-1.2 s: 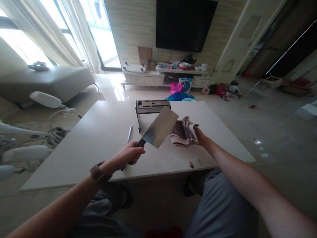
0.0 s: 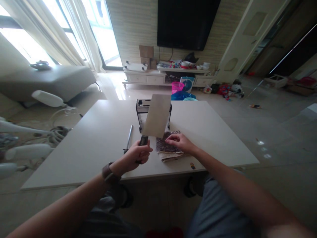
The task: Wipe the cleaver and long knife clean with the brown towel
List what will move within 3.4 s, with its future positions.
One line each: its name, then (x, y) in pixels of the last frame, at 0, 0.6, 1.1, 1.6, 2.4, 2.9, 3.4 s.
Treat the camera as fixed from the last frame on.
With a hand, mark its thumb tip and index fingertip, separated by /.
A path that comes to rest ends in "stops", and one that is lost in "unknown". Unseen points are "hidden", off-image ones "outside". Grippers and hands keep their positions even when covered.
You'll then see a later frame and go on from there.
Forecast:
steel cleaver with black handle: (155, 121) (165, 118) (174, 92) (173, 93) (161, 93) (157, 113) (156, 113)
long steel rod with black handle: (128, 142) (128, 142) (128, 142) (122, 140) (123, 144) (119, 142) (111, 131)
left hand: (153, 151)/(144, 149) (163, 154)/(157, 155) (152, 152)/(151, 150) (130, 150)/(127, 149) (129, 161)/(127, 157) (123, 154)/(122, 153) (110, 134)/(109, 133)
right hand: (169, 140)/(170, 141) (157, 142)/(153, 144) (190, 108)/(192, 109) (187, 87)/(189, 81) (148, 78)/(157, 71) (159, 100)/(156, 99) (158, 95)/(154, 89)

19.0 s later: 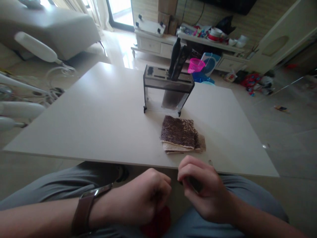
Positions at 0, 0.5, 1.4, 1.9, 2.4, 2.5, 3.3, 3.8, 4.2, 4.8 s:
left hand: (150, 210)/(153, 215) (147, 218)/(145, 219) (176, 207)/(202, 193) (181, 213)/(200, 196) (178, 200)/(199, 192) (180, 206)/(200, 196) (183, 204)/(203, 190) (172, 182)/(179, 193) (184, 201)/(192, 191) (186, 204)/(194, 182)
right hand: (184, 183)/(183, 191) (191, 193)/(194, 202) (167, 229)/(164, 216) outside/(162, 224) outside/(150, 211) outside/(153, 222) outside/(182, 214) outside/(167, 189) outside/(175, 189) outside/(164, 209)

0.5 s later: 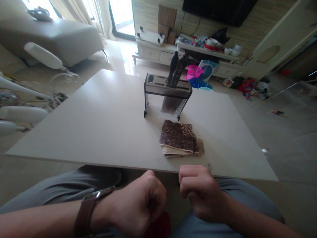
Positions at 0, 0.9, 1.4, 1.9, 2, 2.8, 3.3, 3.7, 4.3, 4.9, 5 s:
left hand: (147, 220)/(145, 221) (175, 208)/(199, 193) (179, 212)/(197, 196) (177, 201)/(196, 192) (178, 207)/(196, 195) (181, 203)/(200, 190) (171, 184)/(178, 195) (183, 202)/(190, 192) (184, 204)/(191, 183) (187, 208)/(189, 184) (185, 200)/(191, 181)
right hand: (189, 195)/(192, 204) (167, 231)/(164, 218) outside/(162, 225) outside/(150, 213) outside/(153, 223) outside/(180, 215) outside/(166, 190) outside/(174, 188) outside/(163, 208) outside/(169, 237) outside/(174, 230)

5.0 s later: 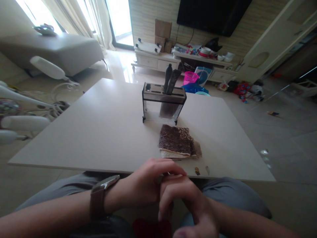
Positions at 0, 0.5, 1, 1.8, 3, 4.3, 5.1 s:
left hand: (180, 198)/(185, 181) (171, 222)/(177, 195) outside/(170, 224) outside/(183, 214) unknown
right hand: outside/(169, 224) (163, 184)/(155, 179) (148, 204)/(155, 185) (161, 193)/(161, 177) (165, 188)/(159, 172) (171, 189)/(153, 171) (177, 200)/(155, 178)

